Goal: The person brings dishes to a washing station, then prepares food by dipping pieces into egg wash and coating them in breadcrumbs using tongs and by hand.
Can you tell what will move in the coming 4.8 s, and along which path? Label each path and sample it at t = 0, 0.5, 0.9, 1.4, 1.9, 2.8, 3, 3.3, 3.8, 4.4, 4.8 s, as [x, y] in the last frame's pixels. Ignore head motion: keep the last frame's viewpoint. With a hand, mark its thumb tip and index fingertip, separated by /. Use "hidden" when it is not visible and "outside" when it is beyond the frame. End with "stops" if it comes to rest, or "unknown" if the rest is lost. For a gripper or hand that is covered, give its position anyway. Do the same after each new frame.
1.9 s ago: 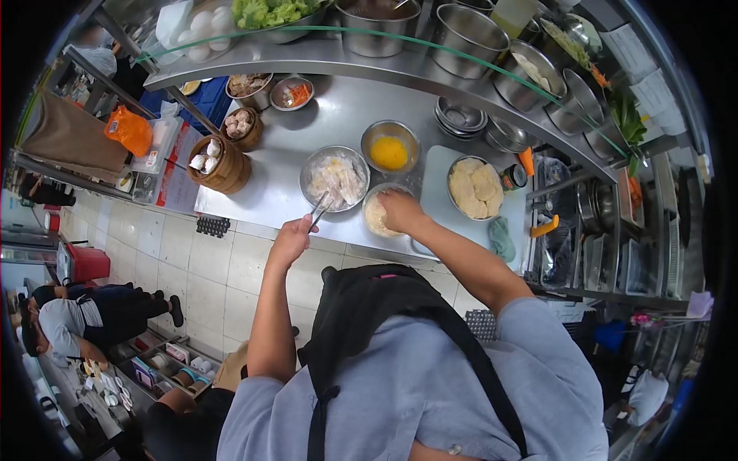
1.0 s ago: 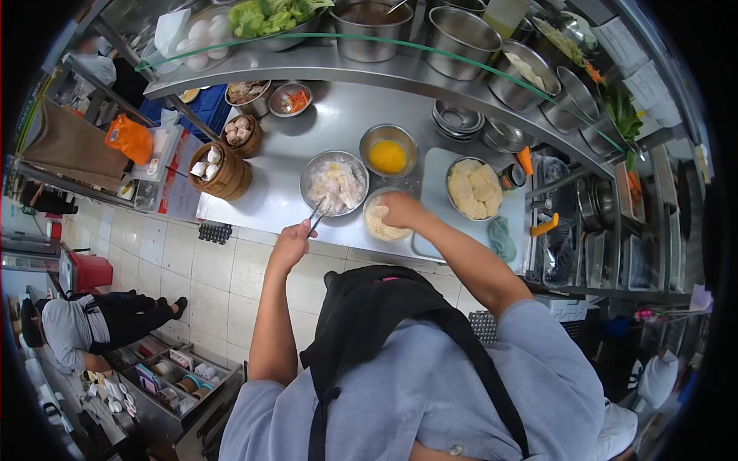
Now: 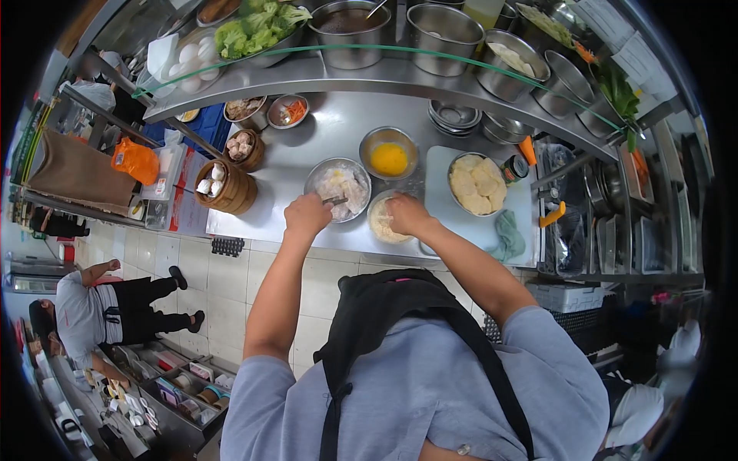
metal tongs: [333, 201] [338, 201] [338, 198] [342, 199] [341, 199] [376, 153] [386, 159] [385, 150] [392, 136] [386, 153] [392, 148]
breaded food piece: [387, 212] [413, 191] [478, 150] [466, 165] [469, 166] hidden hidden hidden hidden hidden hidden
pale meat piece: hidden hidden hidden hidden hidden [389, 151] [397, 161] [398, 158] [402, 134] [393, 157] [398, 154]
left hand: [328, 207]/[314, 208] [340, 199]/[331, 204] [341, 201]/[332, 204] [342, 201]/[333, 205] [338, 202]/[328, 206] [368, 155]/[359, 155] [386, 158]/[372, 151] [378, 149]/[366, 145] [389, 146]/[376, 141] [377, 159]/[375, 154] [386, 154]/[381, 149]
right hand: [396, 219]/[393, 210] [416, 198]/[416, 190] [478, 161]/[483, 154] [477, 164]/[471, 158] [481, 168]/[474, 161] [470, 213]/[467, 204] [471, 221]/[468, 213] [479, 236]/[477, 229] [478, 238]/[475, 230] [471, 236]/[467, 229] [465, 237]/[461, 230]

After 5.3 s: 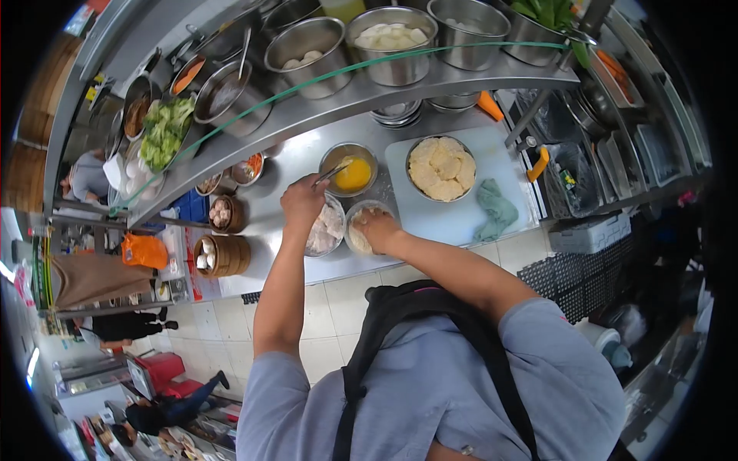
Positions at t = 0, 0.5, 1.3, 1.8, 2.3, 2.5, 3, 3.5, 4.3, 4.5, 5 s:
metal tongs: [330, 173] [319, 177] [335, 235] [299, 262] [298, 260] [296, 260] [299, 259] [301, 258] [307, 254] [307, 255] [303, 261]
pale meat piece: [345, 163] [331, 162] [354, 227] hidden hidden hidden hidden hidden hidden hidden hidden
left hand: [325, 184]/[319, 178] [319, 186]/[313, 184] [336, 243]/[328, 241] [301, 268]/[296, 268] stops
right hand: [372, 238]/[356, 226] [375, 228]/[359, 219] [373, 226]/[369, 214] [367, 233]/[360, 222] [363, 242]/[365, 236] [366, 242]/[357, 225] [375, 232]/[363, 221] [380, 240]/[371, 232] [368, 238]/[364, 236] [375, 236]/[365, 228] [364, 229]/[364, 224]

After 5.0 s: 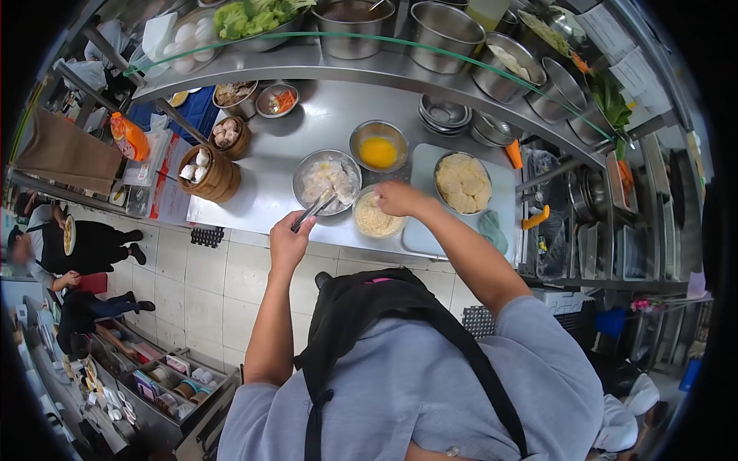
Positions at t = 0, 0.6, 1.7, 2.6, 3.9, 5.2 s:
metal tongs: [314, 210] [318, 211] [318, 206] [321, 206] [305, 196] [336, 184]
left hand: [313, 219]/[305, 215] [316, 218]/[309, 214] [318, 217]/[310, 213] [320, 216]/[313, 211] [301, 199]/[290, 198] [335, 195]/[329, 186]
right hand: [380, 205]/[379, 201] [373, 218]/[373, 199] [382, 199]/[382, 195] [377, 219]/[378, 208] [403, 202]/[402, 201] [418, 225]/[415, 226]

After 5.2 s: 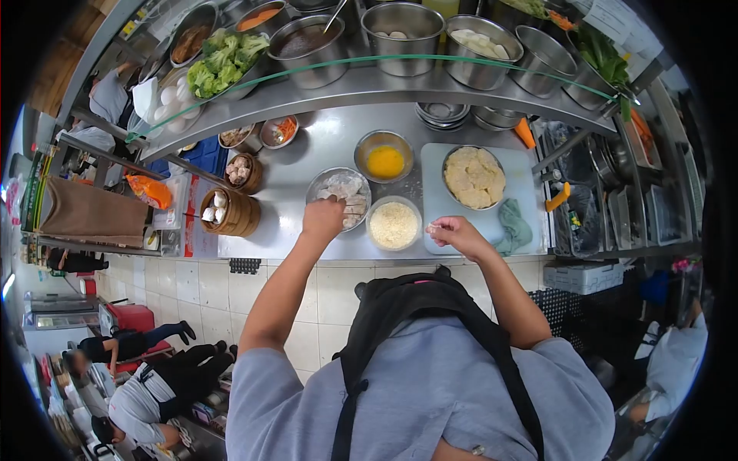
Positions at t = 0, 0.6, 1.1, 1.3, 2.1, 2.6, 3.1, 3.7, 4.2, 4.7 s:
metal tongs: [345, 204] [321, 180] [375, 152] [370, 152] [348, 189] [384, 153] [380, 155] [383, 155] [377, 143] hidden
pale meat piece: hidden [339, 177] [383, 157] [380, 158] [380, 161] [385, 159] [391, 158] [391, 157] [390, 142] hidden
left hand: [346, 215]/[339, 207] [320, 185]/[318, 188] [373, 153]/[356, 155] [367, 155]/[350, 154] [344, 195]/[336, 191] [380, 160]/[371, 158] [379, 156]/[367, 156] [384, 154]/[366, 153] [372, 147]/[362, 150] [375, 165]/[369, 168]

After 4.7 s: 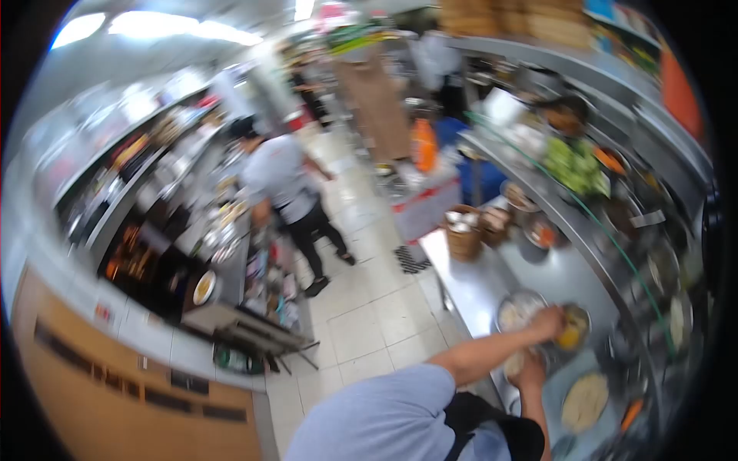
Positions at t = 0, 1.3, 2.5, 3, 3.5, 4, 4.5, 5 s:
metal tongs: hidden [575, 319] [514, 318] [503, 312] stops
pale meat piece: hidden [586, 321] hidden hidden hidden hidden [523, 359] hidden
left hand: [563, 325]/[558, 322] [574, 321]/[567, 320] [511, 323]/[506, 319] [499, 316]/[492, 314] stops
right hand: [510, 373]/[524, 348] [531, 375]/[536, 359] [530, 371]/[540, 358] [531, 362]/[532, 363] [533, 365]/[539, 354] [539, 367]/[544, 359] [519, 367]/[525, 360] [533, 362]/[536, 363]

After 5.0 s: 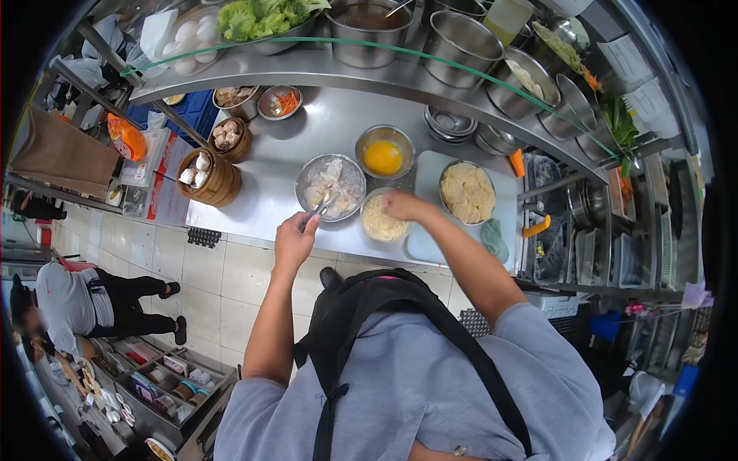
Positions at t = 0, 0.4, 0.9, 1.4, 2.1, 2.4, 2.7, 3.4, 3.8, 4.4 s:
pale meat piece: hidden hidden hidden hidden hidden [370, 220] [372, 218] [377, 213] [380, 210] [473, 175]
right hand: [385, 211]/[388, 207] [377, 220]/[382, 206] [378, 209]/[381, 207] [379, 222]/[382, 208] [381, 220]/[380, 216] [381, 224]/[381, 216] [387, 208]/[389, 203] [383, 222]/[383, 210] [388, 220]/[387, 210] [478, 182]/[478, 171]

